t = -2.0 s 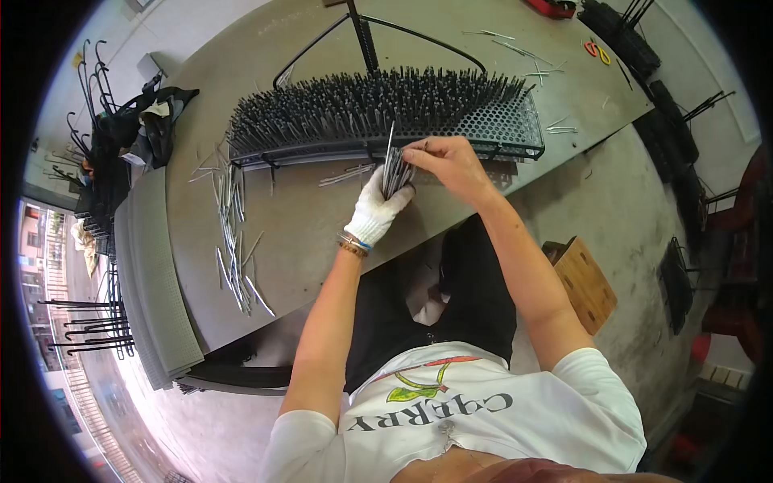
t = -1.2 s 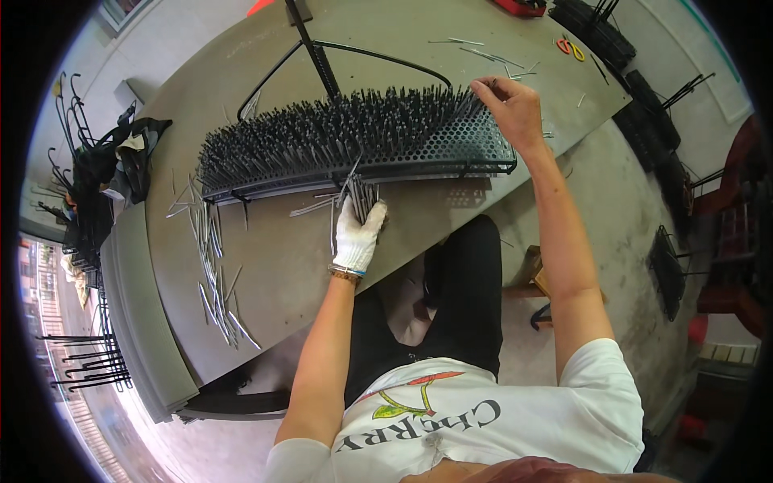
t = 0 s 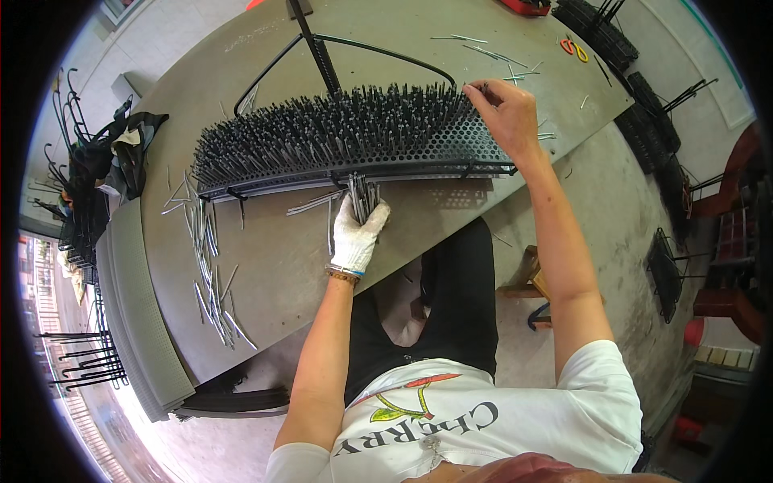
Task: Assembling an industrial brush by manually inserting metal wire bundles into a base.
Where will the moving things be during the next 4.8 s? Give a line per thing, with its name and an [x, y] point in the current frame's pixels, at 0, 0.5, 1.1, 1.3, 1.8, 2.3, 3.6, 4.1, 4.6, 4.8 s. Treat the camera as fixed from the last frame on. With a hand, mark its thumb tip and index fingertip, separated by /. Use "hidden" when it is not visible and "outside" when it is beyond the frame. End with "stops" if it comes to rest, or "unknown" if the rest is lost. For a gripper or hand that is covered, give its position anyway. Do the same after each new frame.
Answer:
large bundle of metal wires: [362, 198] [362, 198] [362, 203] [363, 203] [359, 197] [398, 209] [414, 214] [425, 220] [430, 220] [431, 217]
left hand: [385, 206]/[376, 198] [382, 206]/[375, 198] [381, 204]/[372, 194] [382, 206]/[372, 193] [379, 201]/[368, 189] [418, 213]/[410, 208] [427, 216]/[427, 210] [442, 225]/[446, 219] [451, 227]/[453, 223] [452, 221]/[454, 218]
right hand: [471, 90]/[476, 86] [470, 92]/[474, 89] [462, 108]/[465, 99] [458, 110]/[458, 98] [466, 106]/[468, 94] [456, 116]/[455, 99] [483, 82]/[484, 70] [481, 86]/[479, 76] [468, 102]/[466, 88] [474, 101]/[474, 89]

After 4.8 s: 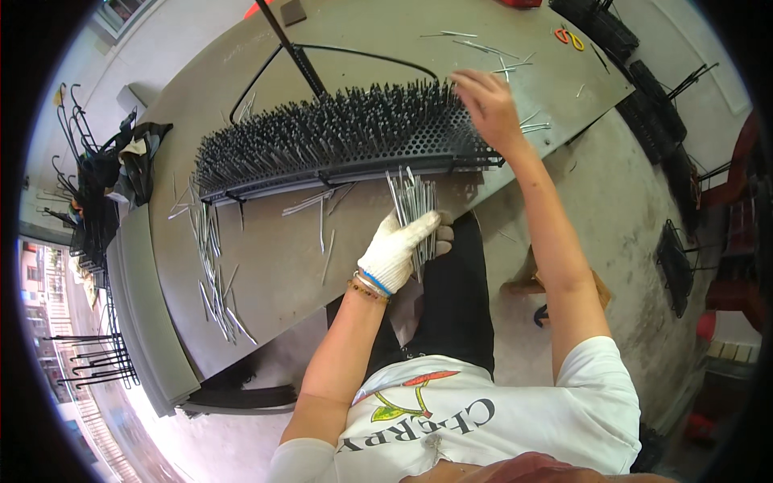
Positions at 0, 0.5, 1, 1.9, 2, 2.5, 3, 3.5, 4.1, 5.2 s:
large bundle of metal wires: [415, 213] [410, 203] [406, 205] [417, 211] [415, 209] [418, 203] [427, 208] [427, 208] [431, 210] [441, 187]
small pinch of metal wires: hidden [440, 193] [452, 91] hidden hidden hidden hidden hidden hidden hidden
small pinch of metal wires: hidden hidden hidden hidden hidden [431, 189] [486, 88] [475, 97] hidden hidden
left hand: [435, 216]/[440, 212] [430, 201]/[433, 196] [427, 207]/[427, 201] [437, 216]/[438, 210] [436, 215]/[438, 208] [438, 206]/[444, 201] [449, 208]/[453, 207] [445, 208]/[449, 210] [451, 213]/[452, 212] [460, 184]/[467, 187]
right hand: [455, 94]/[454, 82] [442, 162]/[437, 164] [467, 77]/[463, 71] [448, 89]/[444, 81] [445, 92]/[441, 84] [429, 173]/[427, 176] [494, 70]/[492, 61] [479, 84]/[478, 73] [480, 82]/[480, 75] [462, 165]/[454, 164]

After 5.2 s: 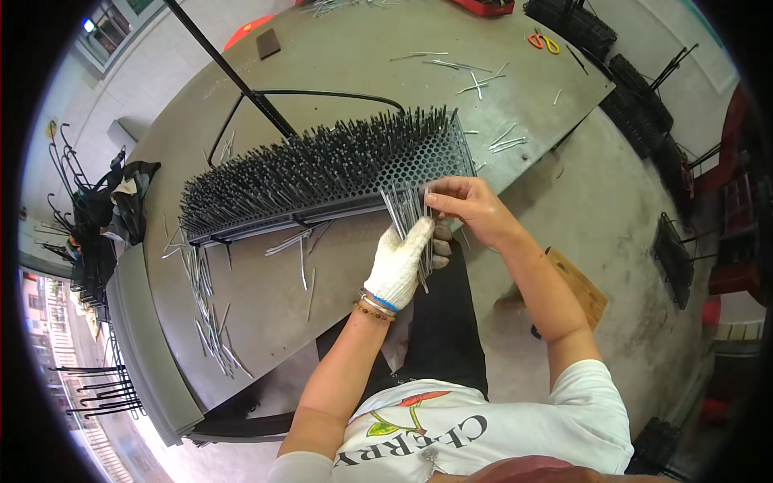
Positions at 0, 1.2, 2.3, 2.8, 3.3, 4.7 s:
large bundle of metal wires: [411, 222] [420, 216] [423, 208] [375, 234] [368, 230] [406, 239]
small pinch of metal wires: [428, 208] [450, 110] hidden hidden hidden hidden
small pinch of metal wires: hidden hidden [440, 183] [458, 113] hidden hidden
left hand: [428, 218]/[438, 219] [442, 220]/[442, 214] [446, 212]/[449, 209] [388, 233]/[379, 221] [388, 233]/[388, 225] [423, 240]/[430, 232]
right hand: [430, 198]/[424, 196] [462, 91]/[456, 85] [435, 169]/[432, 174] [465, 95]/[475, 72] [451, 102]/[450, 92] [459, 113]/[459, 103]

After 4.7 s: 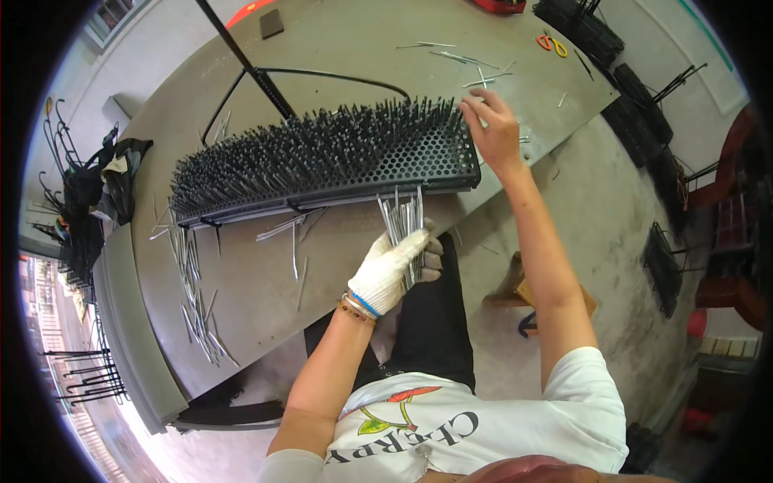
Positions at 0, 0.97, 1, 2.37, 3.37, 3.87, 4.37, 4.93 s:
large bundle of metal wires: [406, 229] [393, 220] [393, 220] [399, 225] [417, 226] [409, 219] [395, 213] [372, 217]
small pinch of metal wires: hidden hidden hidden hidden hidden hidden [433, 191] [443, 109]
left hand: [424, 231]/[430, 224] [415, 221]/[420, 220] [415, 221]/[420, 220] [424, 228]/[426, 227] [438, 231]/[441, 226] [425, 218]/[436, 216] [417, 212]/[422, 214] [384, 220]/[381, 213]
right hand: [468, 105]/[470, 95] [460, 93]/[460, 83] [459, 95]/[458, 85] [450, 109]/[450, 101] [448, 115]/[445, 103] [438, 151]/[437, 145] [437, 174]/[432, 175] [446, 100]/[449, 94]

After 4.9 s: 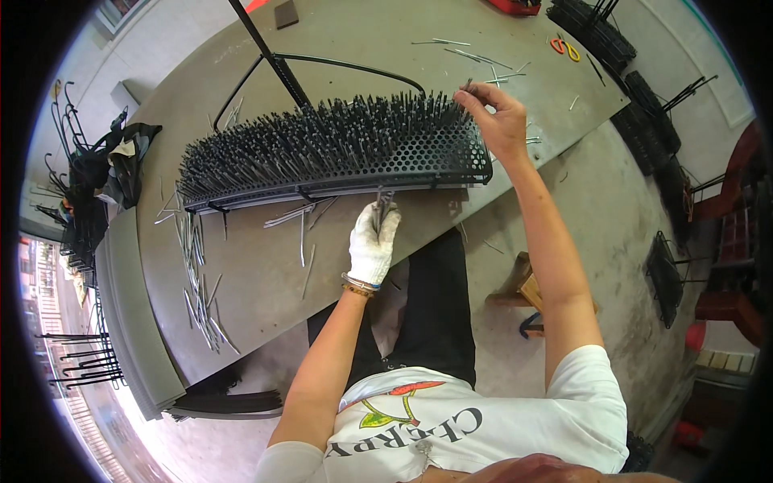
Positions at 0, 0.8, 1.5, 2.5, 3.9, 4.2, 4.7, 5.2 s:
large bundle of metal wires: [382, 210] [370, 208] [372, 206] [412, 209] [403, 204] [392, 207] [366, 213] [392, 212]
small pinch of metal wires: hidden hidden hidden hidden hidden [426, 190] [428, 121] hidden
left hand: [394, 213]/[390, 207] [389, 209]/[384, 202] [391, 208]/[388, 201] [432, 215]/[432, 214] [421, 210]/[424, 203] [412, 210]/[419, 206] [383, 214]/[381, 205] [412, 223]/[411, 216]
right hand: [461, 97]/[463, 92] [449, 107]/[452, 101] [437, 111]/[431, 97] [477, 98]/[481, 86] [430, 158]/[430, 152] [420, 179]/[420, 182] [437, 105]/[440, 96] [422, 119]/[422, 109]

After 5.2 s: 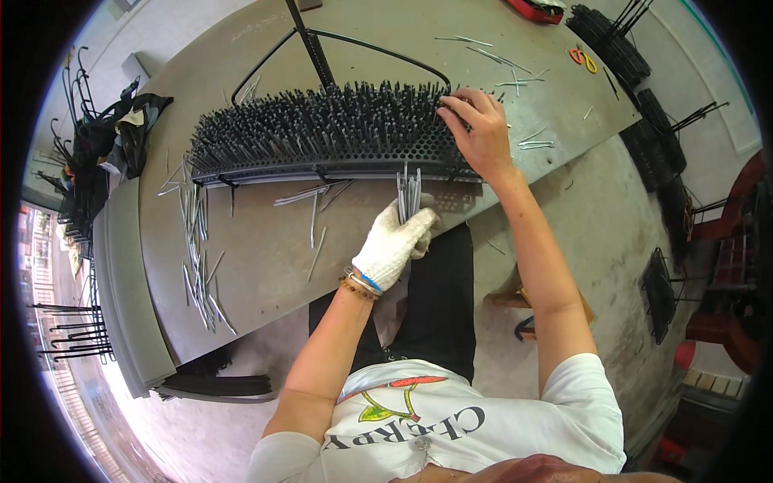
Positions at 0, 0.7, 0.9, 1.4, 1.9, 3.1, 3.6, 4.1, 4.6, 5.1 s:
large bundle of metal wires: [409, 199] [408, 201] [408, 197] [389, 191] [402, 205] [411, 195] [410, 197] [407, 194] [403, 192] [412, 198]
small pinch of metal wires: hidden [421, 192] [427, 187] [426, 181] [435, 121] hidden hidden hidden hidden hidden
small pinch of metal wires: hidden hidden hidden hidden hidden hidden hidden hidden [423, 184] [435, 125]
left hand: [430, 211]/[428, 205] [429, 208]/[435, 209] [427, 204]/[434, 202] [405, 194]/[413, 198] [418, 212]/[421, 204] [424, 204]/[427, 200] [425, 206]/[429, 203] [422, 200]/[425, 198] [420, 199]/[427, 192] [429, 204]/[434, 204]
right hand: [447, 111]/[448, 101] [422, 178]/[425, 186] [431, 172]/[429, 174] [434, 152]/[430, 148] [445, 105]/[447, 95] [440, 109]/[441, 104] [429, 109]/[427, 100] [443, 105]/[442, 97] [424, 167]/[421, 166] [453, 101]/[451, 95]

